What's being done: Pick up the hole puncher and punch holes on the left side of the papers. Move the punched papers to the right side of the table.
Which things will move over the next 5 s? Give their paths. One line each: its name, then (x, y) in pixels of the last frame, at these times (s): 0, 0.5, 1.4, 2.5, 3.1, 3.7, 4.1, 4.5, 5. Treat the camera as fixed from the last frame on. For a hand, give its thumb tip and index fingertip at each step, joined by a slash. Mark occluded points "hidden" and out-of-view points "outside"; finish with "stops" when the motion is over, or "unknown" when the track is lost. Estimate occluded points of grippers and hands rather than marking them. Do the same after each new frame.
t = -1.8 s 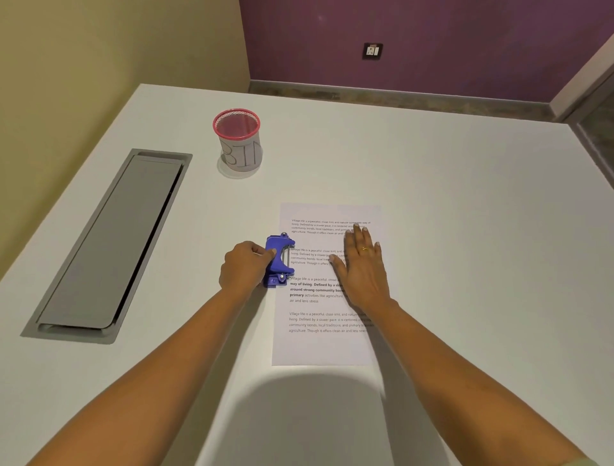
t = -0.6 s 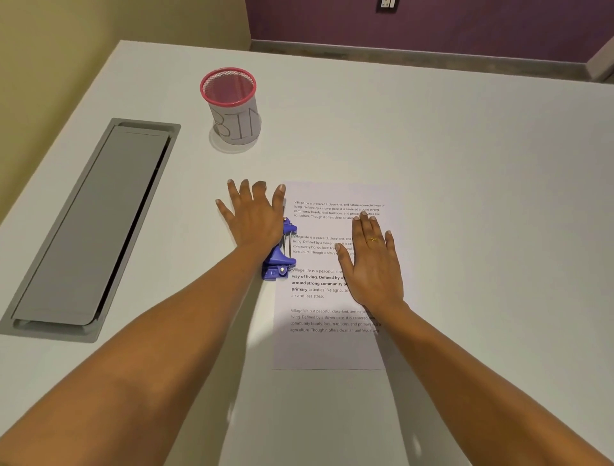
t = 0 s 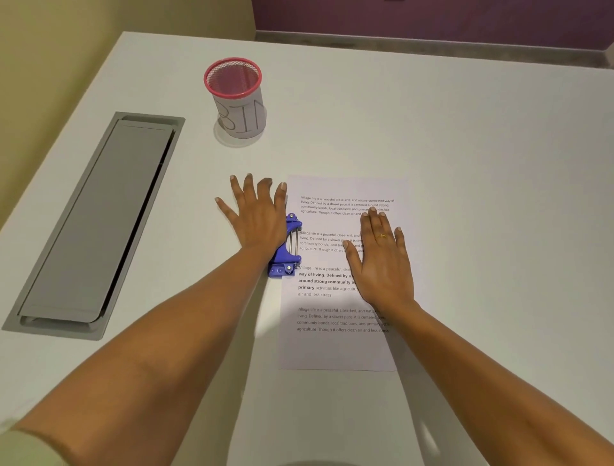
blue hole puncher: (286, 247) (286, 247) (287, 248) (285, 246) (277, 244) (213, 238) stops
left hand: (279, 188)/(268, 180) (277, 188)/(268, 179) (283, 186)/(270, 180) (290, 213)/(272, 213) (279, 224)/(272, 220) (208, 222)/(201, 214) (211, 204)/(193, 193) (302, 235)/(276, 220) (299, 247)/(295, 246)

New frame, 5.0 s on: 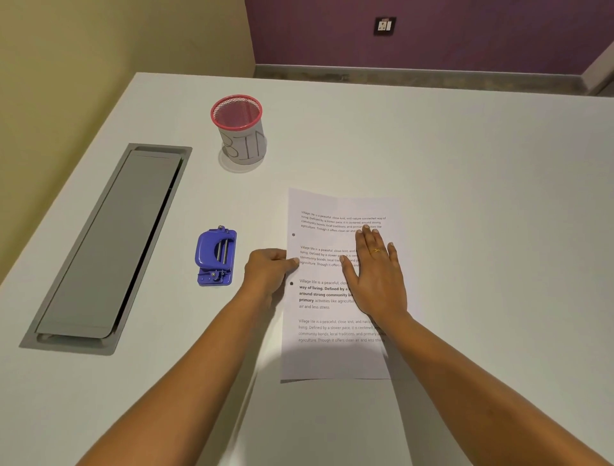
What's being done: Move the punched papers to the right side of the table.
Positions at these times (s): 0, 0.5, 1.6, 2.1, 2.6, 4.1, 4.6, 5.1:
printed white papers: (342, 282) (347, 272) (412, 258) (403, 235) (456, 215) (586, 152) stops
left hand: (299, 263)/(295, 262) (295, 263)/(299, 267) (319, 315)/(320, 302) (325, 300)/(325, 297) (404, 274)/(403, 281) (567, 172)/(568, 170) (566, 170)/(547, 171) (575, 241)/(544, 233)
right hand: (345, 256)/(361, 229) (369, 246)/(388, 225) (476, 342)/(464, 333) (479, 323)/(468, 323) (546, 280)/(535, 282) outside outside outside

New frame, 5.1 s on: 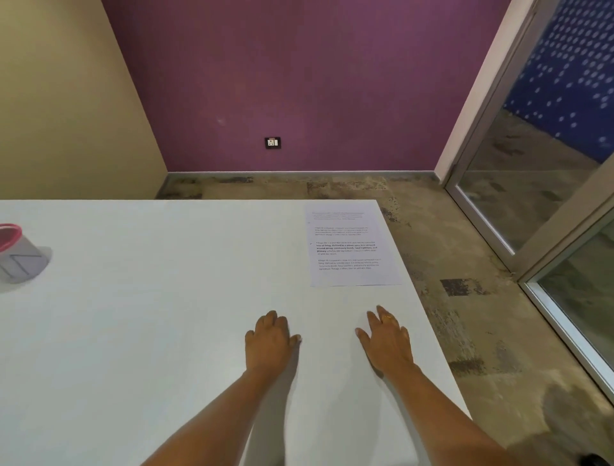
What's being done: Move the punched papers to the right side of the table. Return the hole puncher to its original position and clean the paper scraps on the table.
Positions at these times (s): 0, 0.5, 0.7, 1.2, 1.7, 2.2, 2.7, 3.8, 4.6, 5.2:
left hand: (296, 330)/(282, 323) (164, 431)/(151, 416) outside/(64, 446) outside outside outside outside outside outside outside
right hand: (359, 325)/(370, 307) (261, 415)/(280, 378) (185, 447)/(215, 402) outside/(67, 439) outside/(32, 401) outside/(20, 394) outside/(23, 396) stops

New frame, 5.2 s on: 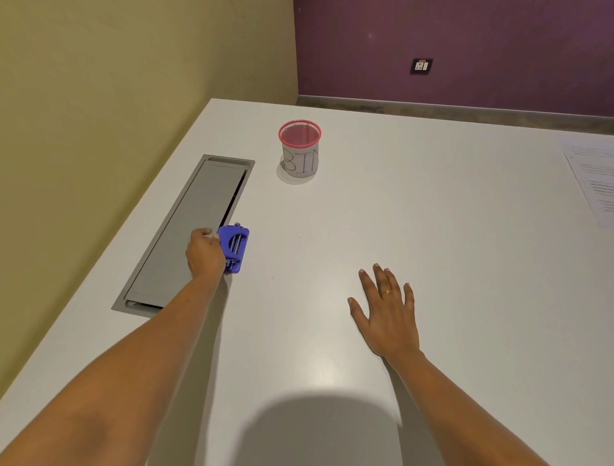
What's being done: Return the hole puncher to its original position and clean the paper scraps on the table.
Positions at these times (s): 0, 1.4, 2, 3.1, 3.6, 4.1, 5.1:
tiny white paper scraps: hidden (297, 236) (297, 236) (297, 236) (296, 236) (297, 236) (309, 216)
left hand: (211, 238)/(209, 234) (259, 279)/(260, 263) (278, 276)/(270, 254) stops
right hand: (353, 299)/(364, 271) (286, 266)/(284, 271) (327, 245)/(323, 246) (311, 236)/(309, 232) (298, 242)/(296, 234) (301, 241)/(299, 232) (315, 214)/(316, 213)

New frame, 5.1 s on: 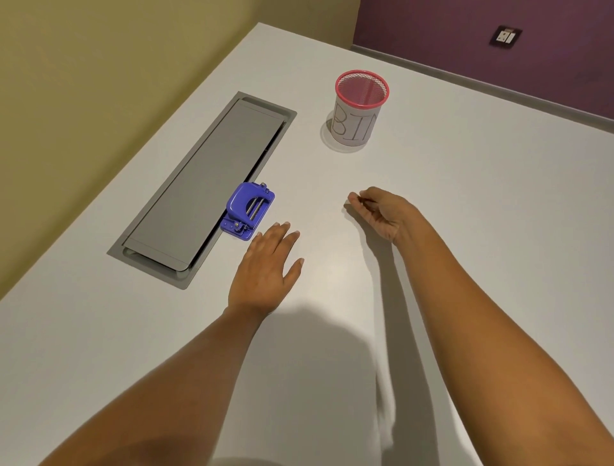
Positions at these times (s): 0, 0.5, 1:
right hand: (359, 195)/(360, 195) (368, 88)/(369, 85) (369, 61)/(370, 55)

